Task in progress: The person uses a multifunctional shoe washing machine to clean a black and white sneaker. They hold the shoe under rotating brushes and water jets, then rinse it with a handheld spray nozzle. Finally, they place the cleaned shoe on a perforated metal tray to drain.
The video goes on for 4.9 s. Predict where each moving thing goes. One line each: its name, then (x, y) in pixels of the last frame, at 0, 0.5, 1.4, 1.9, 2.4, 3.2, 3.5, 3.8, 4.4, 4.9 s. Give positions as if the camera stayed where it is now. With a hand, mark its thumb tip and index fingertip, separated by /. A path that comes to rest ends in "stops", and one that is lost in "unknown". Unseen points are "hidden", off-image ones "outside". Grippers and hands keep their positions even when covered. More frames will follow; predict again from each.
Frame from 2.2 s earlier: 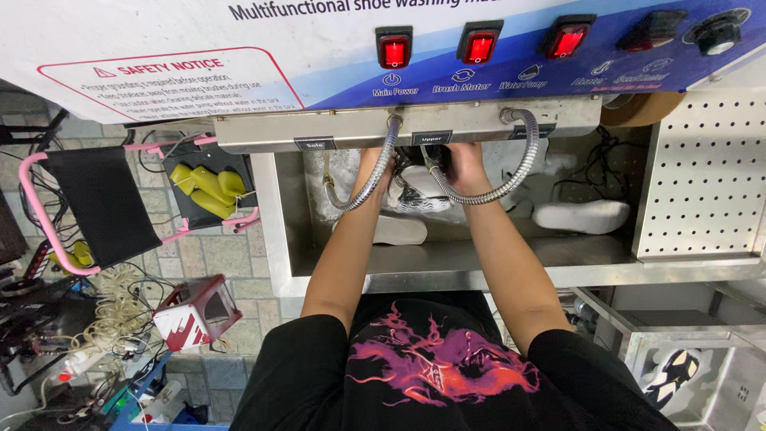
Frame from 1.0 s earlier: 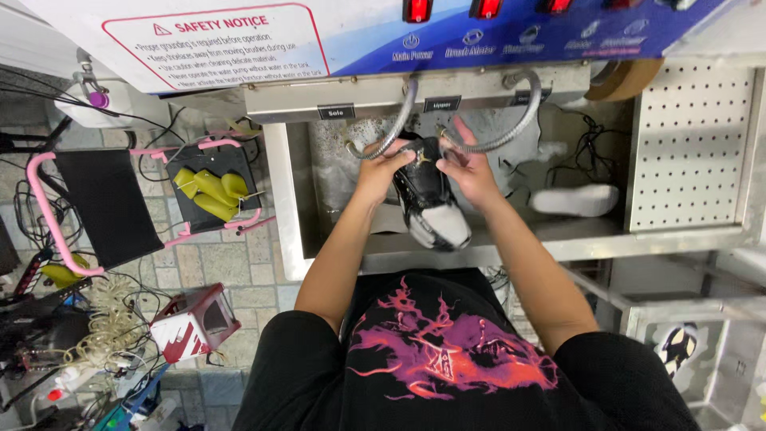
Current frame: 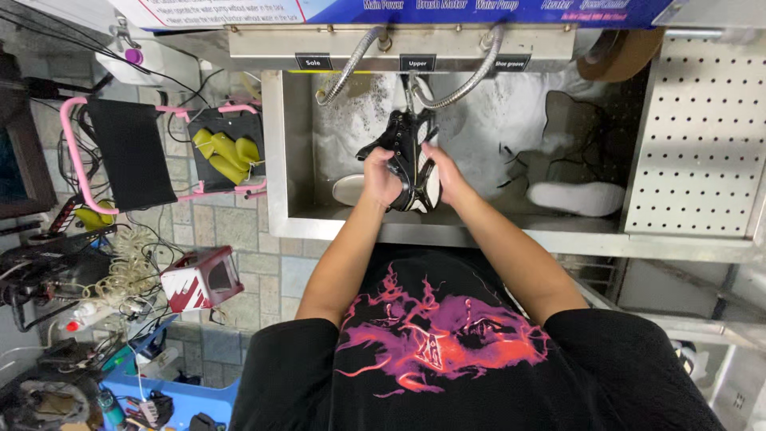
black and white sneaker: (409, 156) (421, 139) (417, 150) (417, 149) (424, 140) (416, 140) (420, 135) (422, 133) (420, 148) (425, 140)
left hand: (390, 151)/(404, 135) (399, 119)/(413, 99) (389, 124)/(413, 113) (384, 123)/(406, 111) (404, 114)/(421, 104) (395, 112)/(418, 95) (397, 82)/(421, 64) (402, 75)/(422, 65) (402, 100)/(420, 90) (410, 90)/(426, 84)
right hand: (419, 139)/(407, 133) (431, 139)/(431, 117) (424, 182)/(428, 159) (432, 164)/(430, 147) (438, 153)/(430, 144) (428, 169)/(425, 149) (431, 151)/(418, 144) (438, 140)/(420, 135) (437, 167)/(425, 159) (448, 157)/(428, 151)

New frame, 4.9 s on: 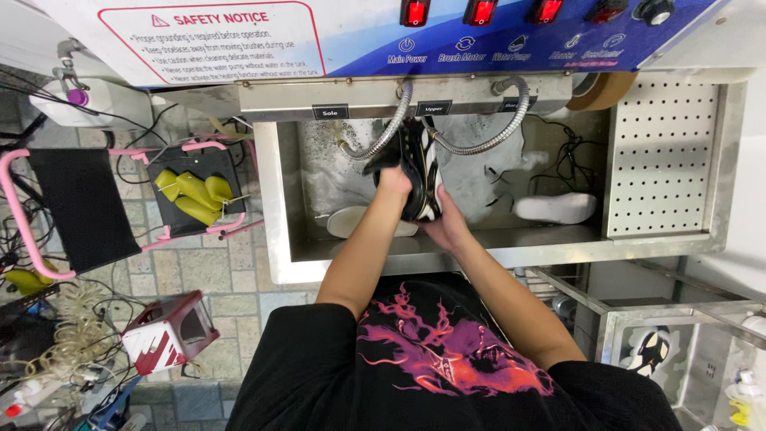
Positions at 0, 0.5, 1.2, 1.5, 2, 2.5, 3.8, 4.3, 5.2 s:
black and white sneaker: (415, 168) (420, 177) (416, 164) (421, 165) (421, 165) (416, 186) (418, 182) (419, 180) (421, 194)
left hand: (398, 122)/(412, 115) (400, 138)/(416, 129) (397, 118)/(416, 109) (397, 123)/(419, 113) (397, 125)/(417, 118) (403, 155)/(419, 148) (442, 161)/(440, 135) (441, 159)/(432, 135) (433, 176)/(426, 155)
right hand: (440, 182)/(418, 177) (442, 205)/(430, 190) (442, 183)/(422, 179) (442, 188)/(428, 180) (441, 186)/(435, 176) (435, 219)/(431, 200) (434, 216)/(431, 193) (438, 222)/(431, 195) (438, 241)/(431, 210)

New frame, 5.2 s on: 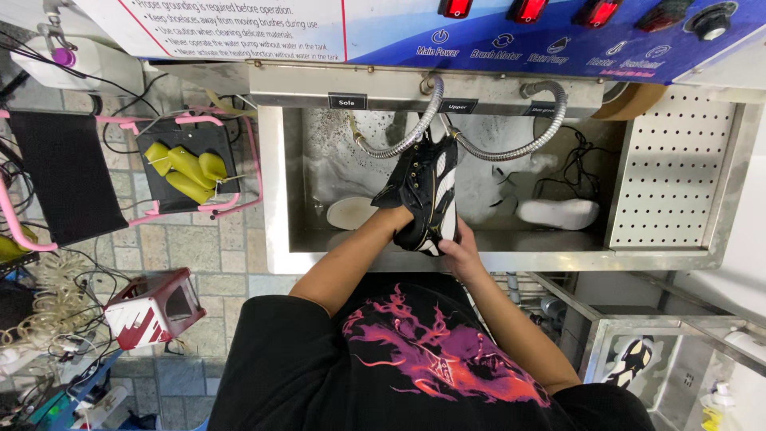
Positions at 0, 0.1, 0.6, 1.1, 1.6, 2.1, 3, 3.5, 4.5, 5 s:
black and white sneaker: (427, 192) (426, 191) (424, 167) (424, 171) (421, 179) (419, 183) (419, 155) (417, 148) stops
left hand: (441, 173)/(436, 151) (442, 174)/(437, 151) (449, 143)/(446, 123) (447, 151)/(446, 133) (441, 162)/(439, 145) (437, 166)/(439, 149) (447, 139)/(447, 123) (445, 126)/(445, 110) (450, 126)/(451, 113) (445, 122)/(447, 110)
right hand: (442, 241)/(437, 209) (440, 242)/(437, 210) (439, 200)/(431, 181) (435, 209)/(437, 184) (433, 230)/(438, 193) (433, 236)/(439, 195) (433, 188)/(442, 158) (432, 170)/(439, 147) (429, 176)/(443, 148) (423, 166)/(437, 133)

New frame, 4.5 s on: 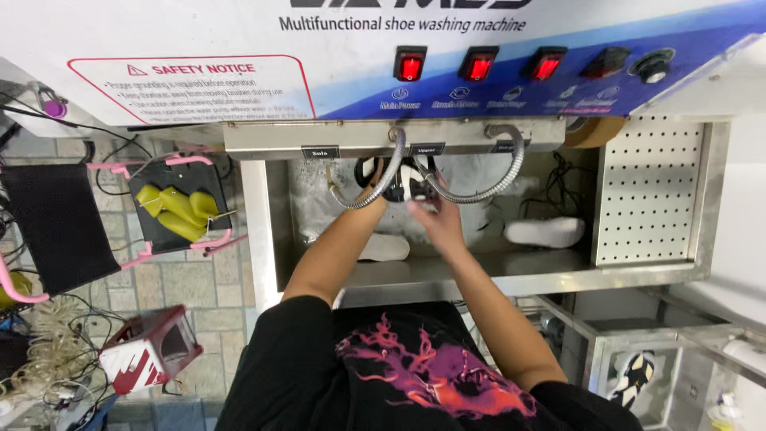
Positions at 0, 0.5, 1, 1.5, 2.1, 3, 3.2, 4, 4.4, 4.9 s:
black and white sneaker: (402, 178) (398, 178) (402, 172) (399, 185) (406, 198) (413, 208) (413, 204) (406, 228) (406, 200) (392, 186)
left hand: (430, 155)/(430, 141) (425, 151)/(426, 139) (431, 145)/(433, 133) (420, 170)/(421, 158) (424, 190)/(425, 179) (418, 225)/(418, 216) (425, 206)/(427, 193) (423, 236)/(423, 223) (410, 202)/(408, 196) (406, 168)/(406, 168)
right hand: (412, 205)/(424, 177) (404, 197)/(416, 164) (411, 178)/(416, 162) (409, 210)/(421, 173) (408, 232)/(422, 199) (442, 235)/(424, 216) (443, 230)/(419, 219) (439, 276)/(417, 239) (432, 226)/(416, 200) (401, 219)/(421, 172)

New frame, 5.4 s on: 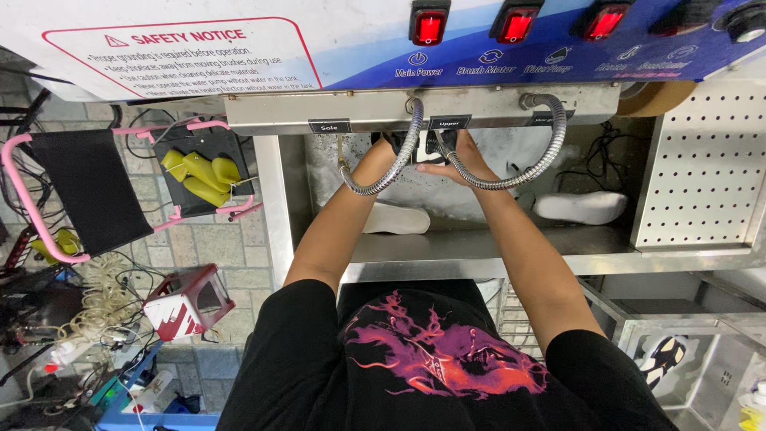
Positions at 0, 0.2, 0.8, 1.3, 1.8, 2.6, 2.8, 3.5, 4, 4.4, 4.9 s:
black and white sneaker: (421, 147) (426, 150) (422, 174) (429, 181) (455, 163) (538, 186) (530, 192) (563, 204) (573, 225) (560, 217) (586, 235)
left hand: (422, 131)/(420, 135) (424, 126)/(420, 132) (416, 128)/(411, 132) (414, 138)/(411, 127) (339, 192)/(344, 191) (408, 199)/(411, 182) (453, 179)/(457, 166) (483, 143)/(482, 135) (539, 187)/(531, 164) (538, 205)/(536, 197) (583, 213)/(599, 201)
right hand: (420, 170)/(442, 123) (422, 167)/(431, 130) (430, 145)/(428, 136) (442, 147)/(434, 141) (439, 157)/(463, 120) (521, 213)/(542, 184) (526, 224)/(542, 187) (662, 271)/(602, 203) (637, 276)/(601, 208) (615, 274)/(589, 210) (633, 280)/(596, 225)

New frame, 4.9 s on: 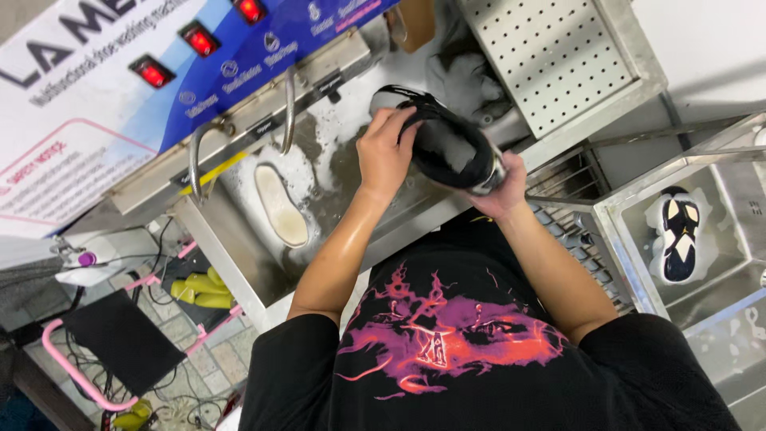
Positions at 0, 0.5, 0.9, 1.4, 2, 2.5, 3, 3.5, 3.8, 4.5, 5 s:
black and white sneaker: (440, 139) (493, 82) (545, 29) (539, 30) (516, 20) outside outside outside outside outside outside
left hand: (414, 122)/(412, 105) (471, 73)/(483, 49) (496, 15)/(489, 7) (528, 48)/(520, 50) (429, 81)/(439, 76) (429, 140)/(431, 136) (422, 157)/(423, 154) (428, 162)/(425, 159) (431, 161)/(425, 159) (426, 166)/(419, 161) (416, 182)/(408, 179)
right hand: (507, 151)/(462, 130) (519, 90)/(482, 88) (568, 24)/(539, 25) (565, 30)/(567, 2) (535, 38)/outside outside outside outside outside outside outside

